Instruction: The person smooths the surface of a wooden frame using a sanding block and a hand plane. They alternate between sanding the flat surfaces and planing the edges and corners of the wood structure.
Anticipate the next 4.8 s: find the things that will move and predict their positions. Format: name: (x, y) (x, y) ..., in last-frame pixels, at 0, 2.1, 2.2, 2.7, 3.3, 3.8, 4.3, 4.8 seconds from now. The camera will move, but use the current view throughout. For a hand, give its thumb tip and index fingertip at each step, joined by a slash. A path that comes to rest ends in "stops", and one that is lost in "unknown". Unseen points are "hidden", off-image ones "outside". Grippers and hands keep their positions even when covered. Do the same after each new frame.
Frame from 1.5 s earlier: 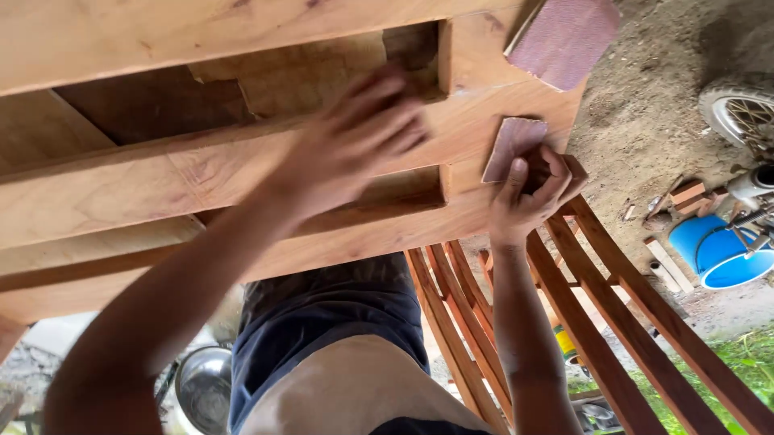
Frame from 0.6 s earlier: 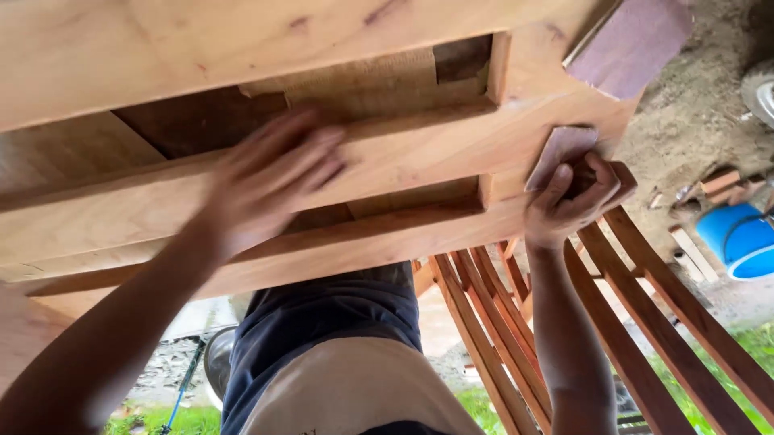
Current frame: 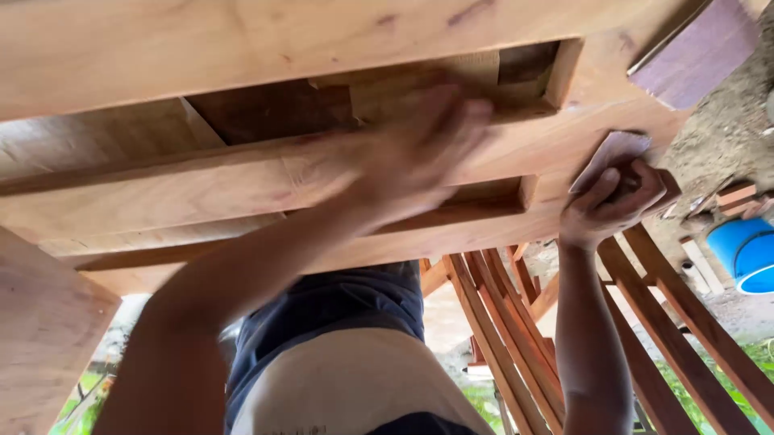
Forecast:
small purple sandpaper piece: (460, 109) (507, 100) (486, 110) (447, 221) (457, 223) stops
small purple sandpaper piece: (610, 157) (614, 153) (616, 155) (606, 160) (634, 157) (353, 143) (483, 113) (345, 142)
left hand: (439, 138)/(458, 122) (476, 115)/(507, 118) (463, 137)/(499, 132) (446, 259)/(467, 247) (390, 172)/(385, 120) (243, 153)/(245, 137) (238, 152)/(244, 137) (237, 150)/(242, 135)
right hand: (620, 169)/(631, 164) (620, 166)/(633, 161) (621, 170)/(636, 165) (575, 186)/(652, 161) (613, 156)/(651, 155) (355, 155)/(338, 133) (458, 118)/(441, 99) (342, 161)/(343, 127)

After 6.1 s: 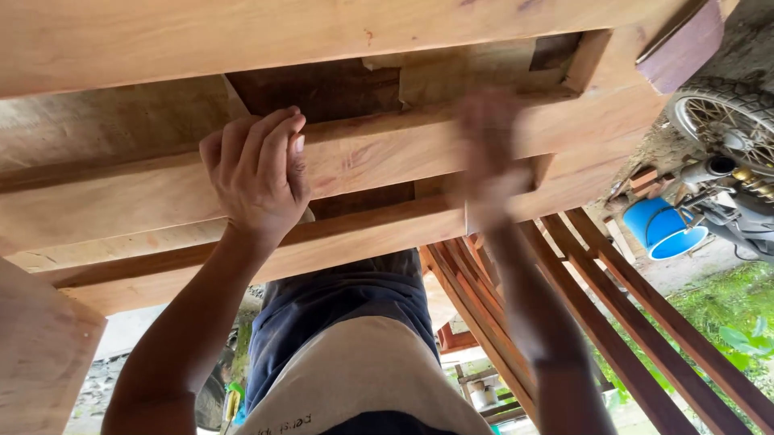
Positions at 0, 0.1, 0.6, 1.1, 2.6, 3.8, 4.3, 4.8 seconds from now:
small purple sandpaper piece: (486, 118) (354, 127) (491, 117) (604, 163) (387, 260) hidden hidden hidden
left hand: (293, 130)/(300, 119) (292, 131)/(299, 120) (279, 138)/(287, 122) (339, 162)/(331, 141) (543, 222)/(530, 194) (551, 137)/(531, 134) (551, 151)/(532, 139) (549, 151)/(531, 137)
right hand: (470, 125)/(454, 111) (373, 143)/(347, 144) (472, 135)/(454, 119) (623, 154)/(599, 133) outside outside/(638, 3) outside outside

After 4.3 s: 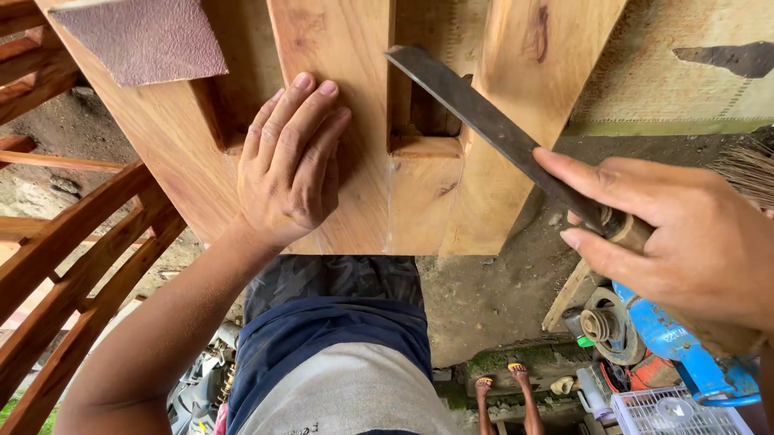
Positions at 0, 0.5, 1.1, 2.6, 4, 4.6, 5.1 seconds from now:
flat steel blade with wooden handle: (556, 184) (563, 171) (562, 177) (536, 252) (547, 223) (544, 222) (532, 248)
left hand: (330, 149)/(345, 114) (330, 145)/(344, 113) (327, 147)/(344, 111) (301, 146)/(329, 110) (308, 143)/(326, 112) (298, 146)/(324, 109) (284, 149)/(315, 102)
right hand: (570, 239)/(538, 155) (585, 223)/(545, 138) (594, 228)/(551, 145) (565, 320)/(525, 230) (589, 253)/(536, 196) (583, 263)/(532, 195) (576, 320)/(530, 224)

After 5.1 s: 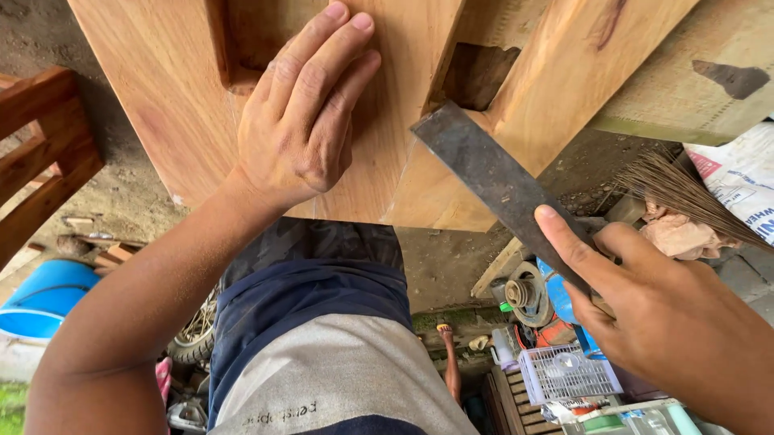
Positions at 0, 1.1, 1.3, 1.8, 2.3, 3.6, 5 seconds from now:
flat steel blade with wooden handle: (544, 232) (530, 236) (529, 223) (550, 209) (543, 211) (562, 249) (547, 222)
left hand: (338, 104)/(372, 55) (355, 91)/(351, 33) (324, 75)/(342, 32) (328, 66)/(344, 31) (334, 66)/(355, 39) (384, 112)/(401, 98) (410, 158)/(374, 81)
right hand: (573, 299)/(547, 210) (551, 262)/(541, 222) (551, 244)/(534, 207) (582, 230)/(557, 198) (578, 222)/(573, 235) (543, 290)/(580, 199) (550, 272)/(544, 174)

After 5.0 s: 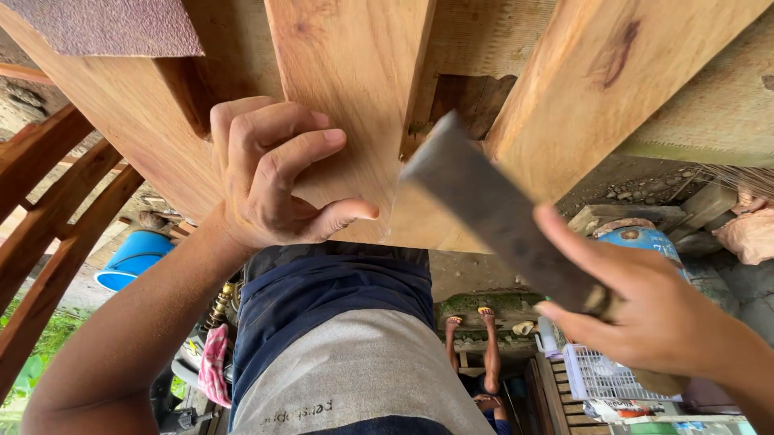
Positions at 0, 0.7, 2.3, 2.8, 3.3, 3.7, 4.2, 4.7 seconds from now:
small purple sandpaper piece: (111, 27) (111, 27) outside (255, 55) stops
small purple sandpaper piece: hidden hidden hidden hidden hidden (468, 107) (434, 161) (410, 157)
flat steel blade with wooden handle: (550, 266) (542, 281) hidden outside hidden hidden hidden hidden
left hand: (376, 214)/(334, 136) (382, 216)/(340, 136) (155, 26)/outside unknown
right hand: (552, 317)/(550, 213) (558, 331)/(524, 230) unknown

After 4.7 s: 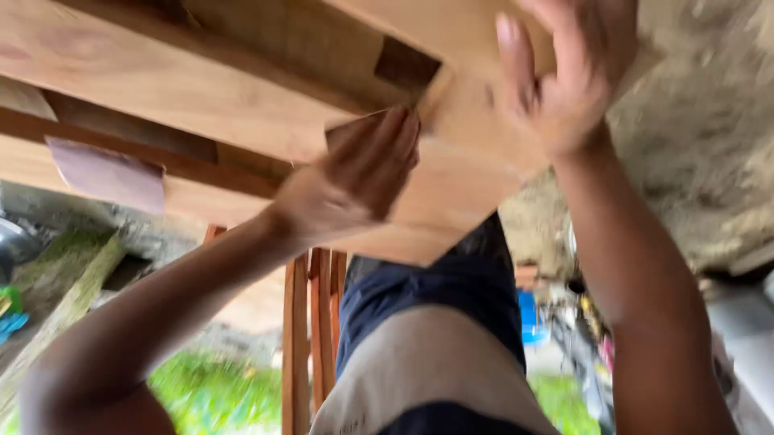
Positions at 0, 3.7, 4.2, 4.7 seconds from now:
small purple sandpaper piece: (369, 135) (366, 121) (399, 130) (515, 237)

